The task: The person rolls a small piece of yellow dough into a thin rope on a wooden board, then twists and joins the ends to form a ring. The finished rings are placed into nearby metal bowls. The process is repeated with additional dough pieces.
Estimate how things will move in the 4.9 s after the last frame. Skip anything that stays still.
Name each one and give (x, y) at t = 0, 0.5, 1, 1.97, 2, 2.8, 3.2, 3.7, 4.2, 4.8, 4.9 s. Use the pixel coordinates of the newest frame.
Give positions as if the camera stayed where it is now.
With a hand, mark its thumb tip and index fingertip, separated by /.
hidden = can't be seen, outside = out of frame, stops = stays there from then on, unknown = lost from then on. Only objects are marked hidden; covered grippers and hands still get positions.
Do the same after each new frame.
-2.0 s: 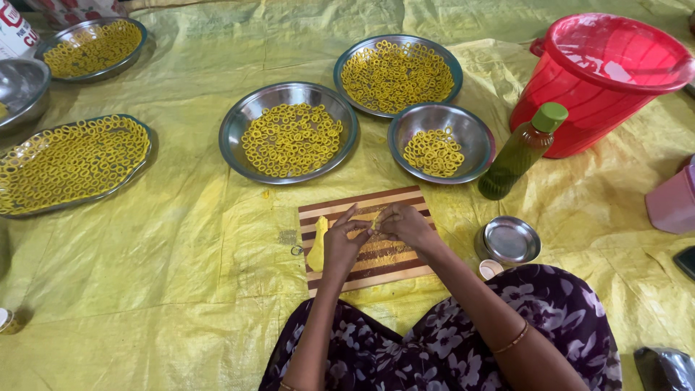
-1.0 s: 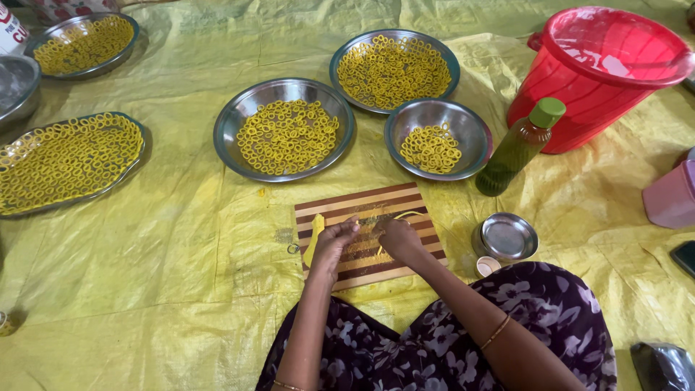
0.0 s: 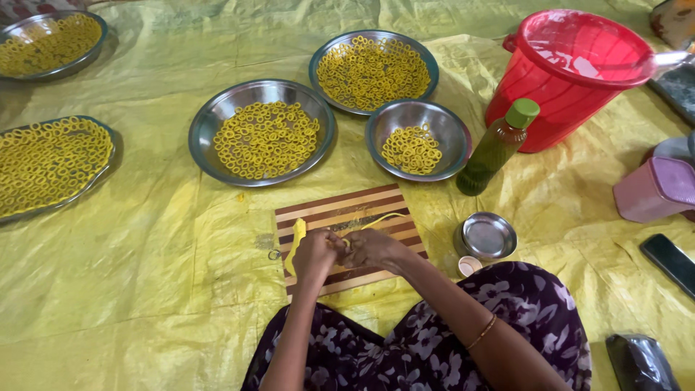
thin yellow dough rope: (380, 219) (380, 219) (371, 223) (346, 232) (347, 232) (343, 228) (343, 225) (339, 224) (341, 225) (347, 225) (348, 226)
left hand: (338, 250)/(339, 248) (317, 236)/(313, 237) (313, 226)/(310, 226) (346, 247)/(343, 246) (346, 248)/(343, 248) (340, 235)/(342, 233) (334, 236)/(335, 235) (328, 231)/(332, 231) (333, 234)/(333, 234) (342, 229)/(343, 222) (341, 229)/(341, 225)
right hand: (349, 265)/(341, 255) (392, 185)/(381, 188) (374, 224)/(366, 214) (354, 245)/(352, 238) (353, 246)/(351, 238) (355, 250)/(349, 234) (354, 228)/(351, 218) (355, 224)/(353, 215) (353, 223)/(347, 216) (352, 229)/(351, 224) (355, 227)/(353, 223)

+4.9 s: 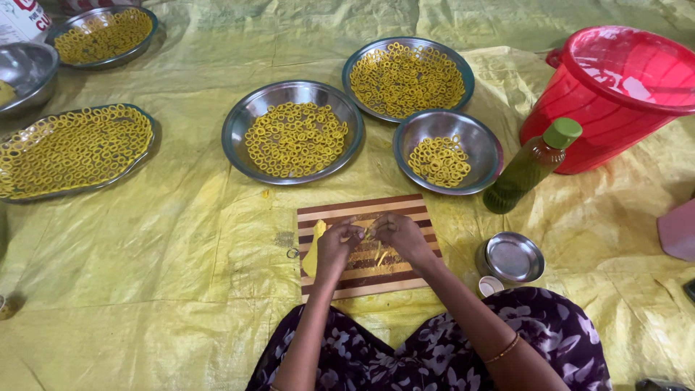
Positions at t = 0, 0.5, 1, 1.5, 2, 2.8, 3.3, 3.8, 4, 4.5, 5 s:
thin yellow dough rope: (370, 234) (377, 239) (379, 241) (390, 251) (396, 268) stops
right hand: (377, 235)/(374, 231) (379, 233)/(379, 227) (379, 232)/(380, 227) (383, 245)/(378, 245) (371, 232)/(366, 228) (367, 240)/(365, 235) (373, 233)/(371, 216) (371, 240)/(365, 228) (369, 239)/(365, 231) (368, 238)/(365, 229) (369, 234)/(364, 224)

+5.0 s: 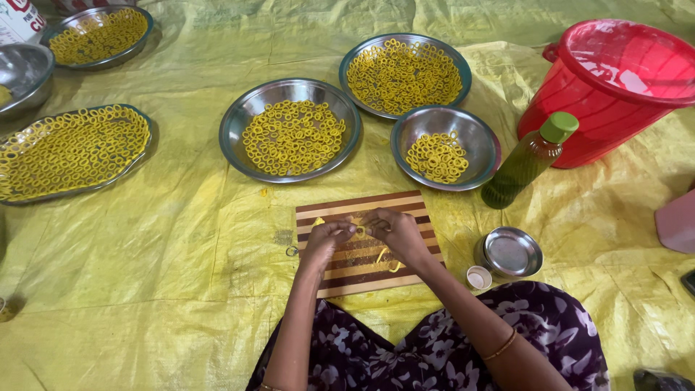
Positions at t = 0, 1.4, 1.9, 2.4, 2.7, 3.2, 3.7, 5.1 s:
thin yellow dough rope: (395, 265) (395, 265) (395, 265) (396, 264) (393, 257) (372, 232) stops
left hand: (357, 228)/(357, 227) (322, 225)/(319, 227) (320, 223)/(319, 225) (332, 224)/(333, 226) (345, 230)/(345, 230) (357, 241)/(367, 245) (364, 246)/(365, 245) (369, 240)/(367, 233)
right hand: (368, 231)/(364, 220) (433, 193)/(433, 189) (402, 248)/(403, 244) (400, 249)/(401, 245) (394, 247)/(394, 236) (382, 234)/(375, 230) (381, 234)/(379, 227) (381, 237)/(379, 226)

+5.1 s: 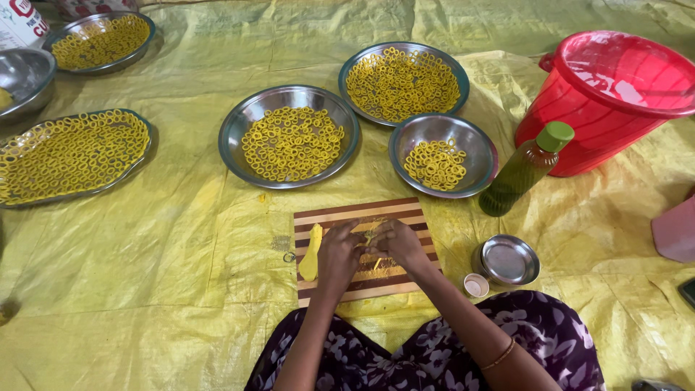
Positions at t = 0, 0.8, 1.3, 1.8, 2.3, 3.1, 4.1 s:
thin yellow dough rope: (367, 239) (363, 241) (361, 241) (361, 245) (364, 243) (478, 171) hidden
left hand: (366, 247)/(364, 240) (357, 237)/(364, 241) (360, 241)/(361, 239) (356, 241)/(358, 241) (356, 243)/(358, 242) (328, 230)/(332, 228) (325, 262)/(303, 250)
right hand: (378, 243)/(376, 232) (372, 243)/(367, 234) (364, 245)/(363, 235) (367, 245)/(363, 235) (369, 243)/(367, 235) (431, 206)/(433, 193) (388, 253)/(385, 250)

